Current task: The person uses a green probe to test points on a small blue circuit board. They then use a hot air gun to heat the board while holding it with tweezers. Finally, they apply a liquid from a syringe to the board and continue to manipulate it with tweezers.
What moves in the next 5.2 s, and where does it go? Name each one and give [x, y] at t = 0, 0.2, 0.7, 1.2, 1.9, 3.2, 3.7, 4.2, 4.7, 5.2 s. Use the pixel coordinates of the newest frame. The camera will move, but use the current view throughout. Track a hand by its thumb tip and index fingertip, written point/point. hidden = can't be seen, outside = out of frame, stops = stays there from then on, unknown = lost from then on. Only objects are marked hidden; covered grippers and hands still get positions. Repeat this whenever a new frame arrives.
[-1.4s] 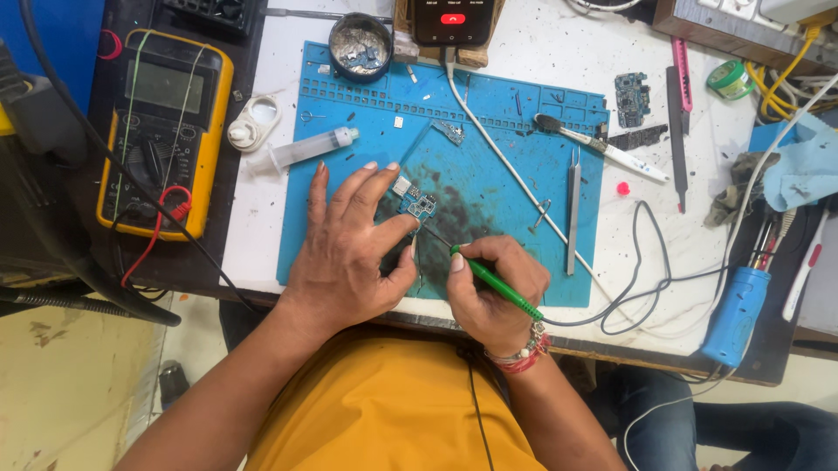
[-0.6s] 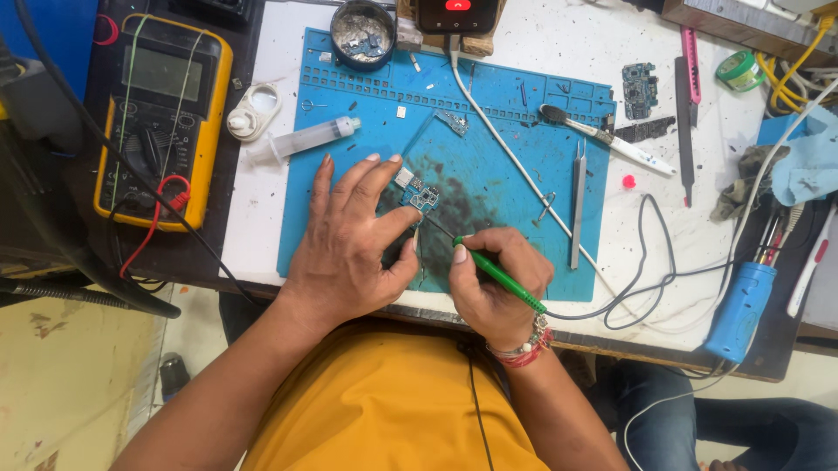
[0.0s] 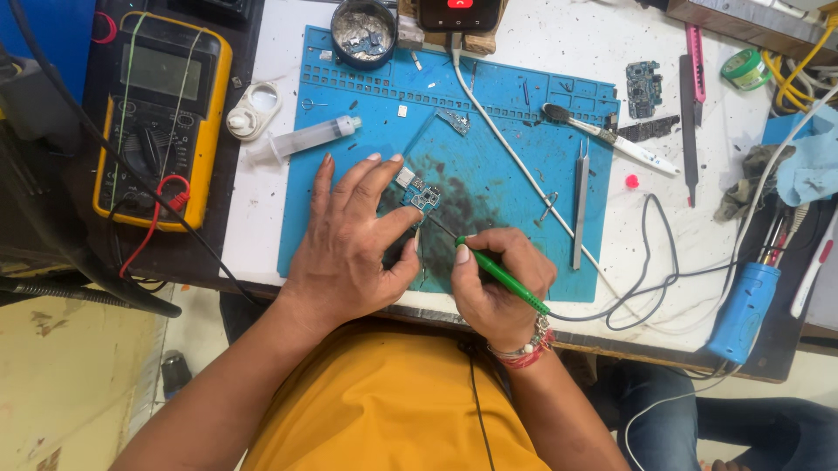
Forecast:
green-handled probe: [495, 270] [495, 271] [494, 269] [496, 269] [496, 269] [496, 268] [496, 268] [527, 255] [520, 254] [518, 258]
left hand: [414, 245]/[413, 217] [414, 245]/[413, 217] [414, 245]/[413, 217] [415, 245]/[413, 217] [415, 246]/[413, 218] [414, 245]/[412, 217] [414, 246]/[413, 218] [402, 245]/[419, 174] [423, 250]/[415, 194] [422, 247]/[424, 224]
right hand: [468, 244]/[475, 241] [466, 244]/[476, 243] [467, 244]/[476, 241] [467, 244]/[476, 241] [467, 244]/[476, 241] [468, 242]/[477, 239] [468, 242]/[476, 240] [505, 239]/[513, 227] [495, 234]/[504, 225] [486, 234]/[494, 234]

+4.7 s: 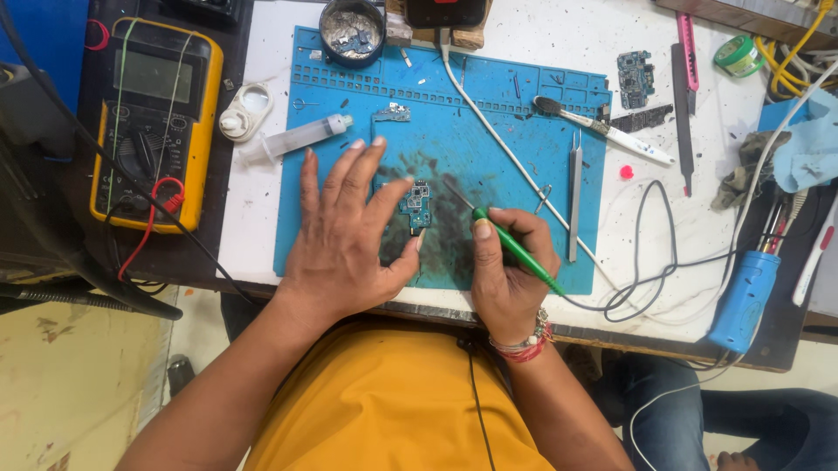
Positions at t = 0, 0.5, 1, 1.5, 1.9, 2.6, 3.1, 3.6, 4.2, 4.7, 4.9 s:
left hand: [414, 242]/[405, 186] [413, 239]/[415, 217] stops
right hand: [485, 224]/[494, 214] [476, 224]/[485, 225] stops

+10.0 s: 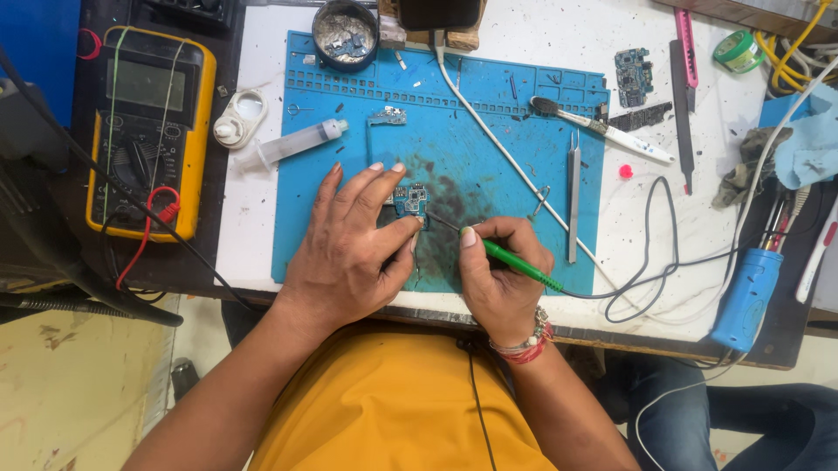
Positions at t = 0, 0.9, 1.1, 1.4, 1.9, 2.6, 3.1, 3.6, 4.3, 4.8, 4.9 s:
green-handled probe: [503, 255] [502, 254] [499, 252] [499, 252] [503, 250] [499, 252] [502, 252] [501, 251] [516, 252] [535, 248] [535, 247]
small blue circuit board with long arm: [411, 200] [411, 200] [411, 200] [411, 201] [411, 200] [412, 203] [411, 200] [412, 200] [410, 205] [428, 227] [433, 227]
left hand: [410, 246]/[412, 224] [410, 245]/[411, 223] [410, 245]/[411, 224] [410, 246]/[411, 223] [411, 246]/[412, 223] [410, 247]/[412, 224] [410, 247]/[411, 223] [409, 247]/[412, 222] [367, 235]/[394, 183] [431, 276]/[420, 220] [423, 286]/[430, 215]
right hand: [470, 229]/[479, 231] [470, 226]/[479, 229] [468, 226]/[478, 229] [468, 225]/[478, 228] [470, 225]/[480, 226] [468, 226]/[478, 227] [470, 226]/[480, 227] [468, 225]/[478, 226] [490, 232]/[499, 220] [513, 238]/[531, 215] [513, 239]/[533, 214]

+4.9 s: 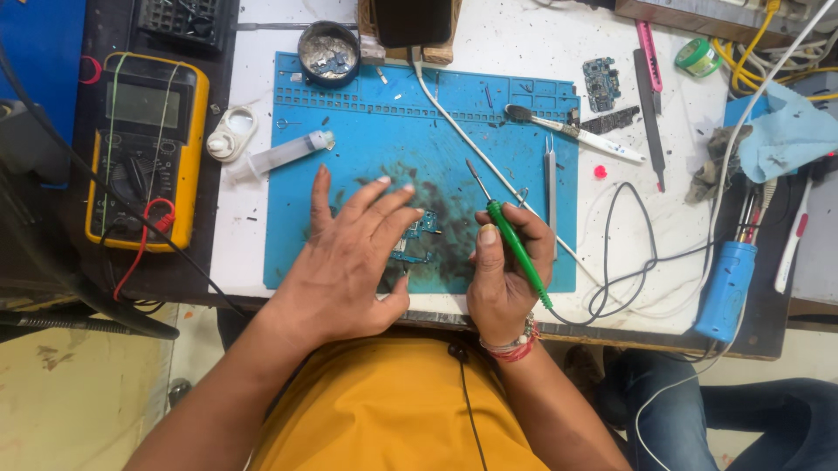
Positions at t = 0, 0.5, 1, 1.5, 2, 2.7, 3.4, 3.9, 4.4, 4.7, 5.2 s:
green-handled probe: [512, 241] [516, 241] [537, 241] [490, 243] [470, 240] stops
small blue circuit board with long arm: [415, 225] [404, 206] [413, 215] [403, 215] stops
left hand: [408, 282]/[412, 214] [394, 248]/[392, 185] [403, 247]/[409, 200] [391, 249]/[376, 226] [392, 248]/[381, 228] stops
right hand: [491, 234]/[508, 210] [493, 233]/[510, 211] [518, 230]/[532, 211] [460, 230]/[464, 221] [441, 226]/[447, 221] stops

